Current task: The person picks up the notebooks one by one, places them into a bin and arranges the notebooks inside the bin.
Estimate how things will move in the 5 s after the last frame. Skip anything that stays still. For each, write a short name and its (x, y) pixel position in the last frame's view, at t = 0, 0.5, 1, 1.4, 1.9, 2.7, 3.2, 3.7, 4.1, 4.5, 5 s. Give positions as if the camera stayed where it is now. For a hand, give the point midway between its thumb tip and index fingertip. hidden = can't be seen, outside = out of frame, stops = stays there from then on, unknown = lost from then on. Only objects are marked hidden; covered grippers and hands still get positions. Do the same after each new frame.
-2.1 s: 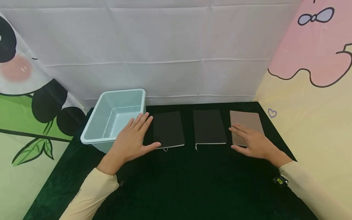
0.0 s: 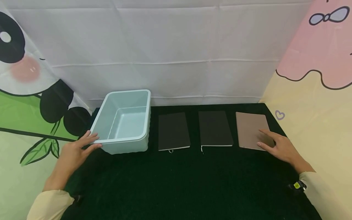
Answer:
tan notebook: (254, 130) (254, 130) (254, 130) (254, 130) (254, 130) (254, 131) (254, 130) (254, 130) (255, 128) (255, 124) (247, 118)
right hand: (253, 137) (259, 139) (260, 142) (259, 142) (258, 142) (257, 141) (258, 140) (259, 139) (262, 136) (264, 130) (255, 125)

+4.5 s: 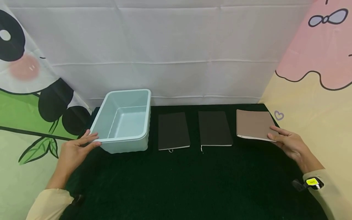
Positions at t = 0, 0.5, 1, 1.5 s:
tan notebook: (255, 124) (248, 118) (234, 112) (213, 102)
right hand: (263, 130) (255, 125) (242, 116) (221, 107)

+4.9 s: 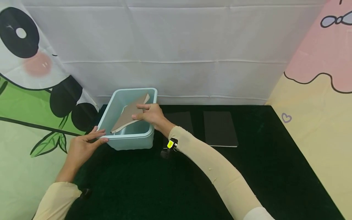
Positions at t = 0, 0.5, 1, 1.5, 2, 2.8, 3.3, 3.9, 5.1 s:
tan notebook: (131, 112) (131, 119) (131, 121) (136, 124) stops
right hand: (130, 111) (129, 114) (127, 119) (127, 115) (147, 108) (190, 117) (212, 126) (222, 133) (222, 139)

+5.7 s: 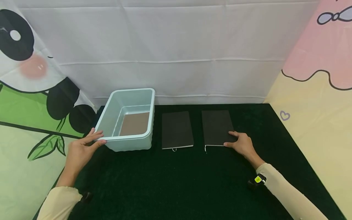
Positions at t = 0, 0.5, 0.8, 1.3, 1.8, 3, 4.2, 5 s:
black notebook: (218, 127) (217, 127) (217, 127) (217, 126) (218, 125) (204, 108) (160, 98) (140, 103)
right hand: (222, 137) (222, 137) (221, 137) (222, 135) (224, 131) (213, 116) (170, 104) (146, 106)

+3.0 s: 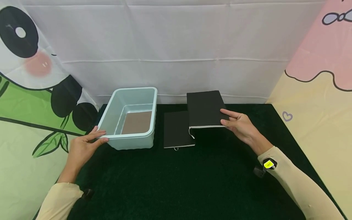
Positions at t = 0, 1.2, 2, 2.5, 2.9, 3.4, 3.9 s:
black notebook: (207, 108) (163, 97) (143, 103) (135, 107) (134, 110) (134, 114) (134, 116)
right hand: (215, 116) (173, 103) (149, 105) (140, 107) (135, 109) (131, 112) (129, 113)

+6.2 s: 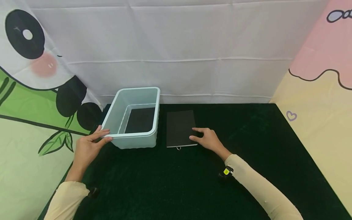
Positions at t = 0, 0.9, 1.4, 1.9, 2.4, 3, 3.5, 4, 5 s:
black notebook: (181, 128) (181, 128) (181, 128) (181, 127) (180, 128) (179, 130) (179, 130) (182, 126) (185, 113)
right hand: (186, 133) (184, 137) (183, 137) (184, 136) (183, 137) (183, 137) (184, 135) (189, 133) (194, 120)

